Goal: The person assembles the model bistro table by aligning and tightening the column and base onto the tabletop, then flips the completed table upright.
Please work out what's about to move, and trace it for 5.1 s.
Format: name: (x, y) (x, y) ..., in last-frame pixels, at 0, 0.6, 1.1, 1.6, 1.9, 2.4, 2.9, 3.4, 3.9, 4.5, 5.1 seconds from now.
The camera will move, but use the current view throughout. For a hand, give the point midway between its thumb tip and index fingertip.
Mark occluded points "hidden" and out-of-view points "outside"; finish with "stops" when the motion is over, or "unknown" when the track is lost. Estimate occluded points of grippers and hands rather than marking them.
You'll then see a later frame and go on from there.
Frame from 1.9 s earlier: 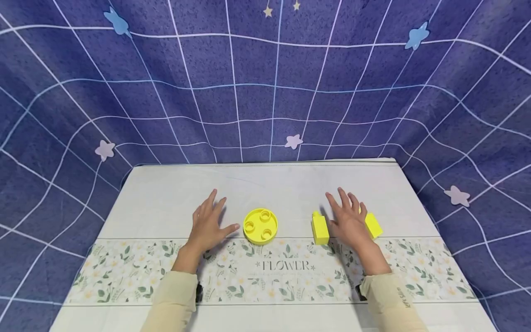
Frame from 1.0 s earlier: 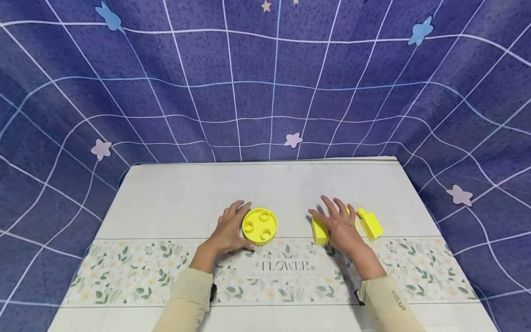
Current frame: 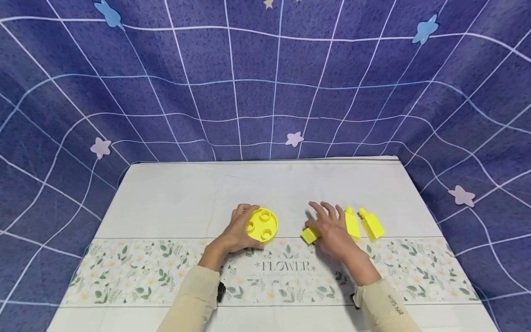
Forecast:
yellow square table leg: (312, 233) (300, 216) (282, 219) (269, 225) (267, 225) (265, 224) (261, 221) (268, 222) (270, 222) (272, 227) (267, 232)
right hand: (306, 233) (290, 216) (273, 218) (262, 224) (261, 229) (257, 224) (255, 219) (259, 219) (259, 220) (265, 225) (255, 231)

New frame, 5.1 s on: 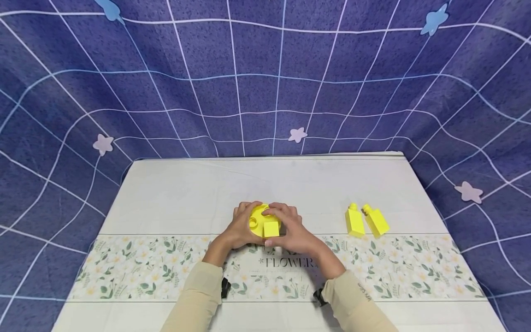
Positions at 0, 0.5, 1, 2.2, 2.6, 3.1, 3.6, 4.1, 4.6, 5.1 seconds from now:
right hand: (258, 228) (257, 231) (251, 221) (262, 216) (264, 214) (268, 222) (266, 225) (263, 231) (279, 219) (308, 214)

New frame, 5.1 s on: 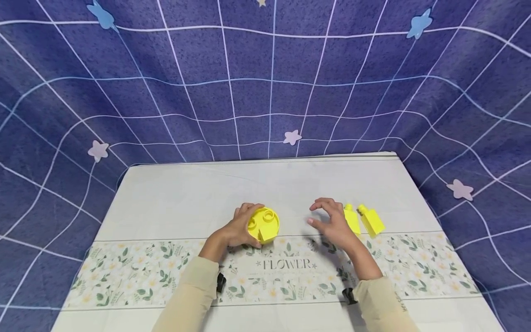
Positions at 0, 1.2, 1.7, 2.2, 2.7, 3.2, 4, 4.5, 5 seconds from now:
yellow square table leg: (352, 220) (352, 220) (348, 222) (342, 225) (337, 226) (328, 215) (299, 210) (285, 213) (282, 215)
right hand: (304, 215) (349, 209) (345, 216) (336, 222) (330, 227) (319, 216) (293, 208) (280, 211) (275, 214)

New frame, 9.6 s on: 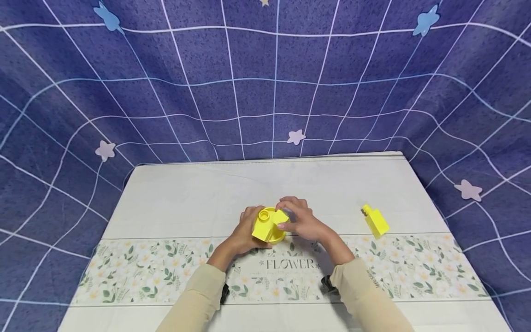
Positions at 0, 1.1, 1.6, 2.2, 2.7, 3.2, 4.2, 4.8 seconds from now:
yellow square table leg: (263, 232) (262, 232) (263, 232) (262, 232) (263, 229) (263, 228) (261, 225) (261, 221)
yellow square table leg: (280, 219) (283, 214) (286, 216) (285, 217) (289, 220) (289, 220) (289, 223) (289, 226)
right hand: (272, 218) (276, 206) (280, 214) (287, 210) (311, 207) (332, 208) (370, 214) (378, 225)

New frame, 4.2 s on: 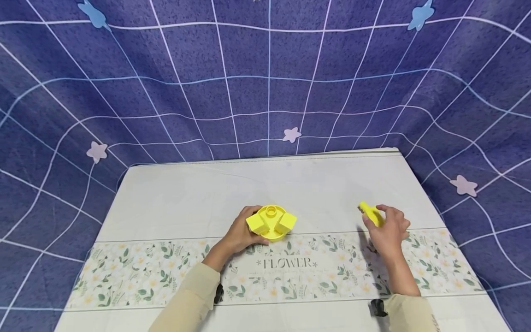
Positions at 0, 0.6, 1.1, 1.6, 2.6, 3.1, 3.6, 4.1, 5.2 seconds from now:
round yellow tabletop with three sockets: (271, 222) (274, 222) (278, 223) (279, 223) (284, 223) (286, 224) (286, 224) hidden (285, 224)
yellow square table leg: (257, 224) (257, 220) (260, 217) (262, 215) (269, 211) (273, 210) (272, 210) hidden (272, 210)
yellow square table leg: (285, 222) (286, 225) (286, 227) (286, 229) (287, 232) (286, 234) (286, 235) hidden (286, 233)
yellow square table leg: (371, 216) (373, 218) (373, 218) (374, 218) (374, 217) (369, 212) (349, 208) (326, 208) (298, 214)
left hand: (261, 224) (261, 223) (264, 221) (265, 223) (272, 223) stops
right hand: (366, 212) (375, 223) (373, 223) (372, 223) (373, 223) (369, 216) (348, 211) (323, 209) (289, 212)

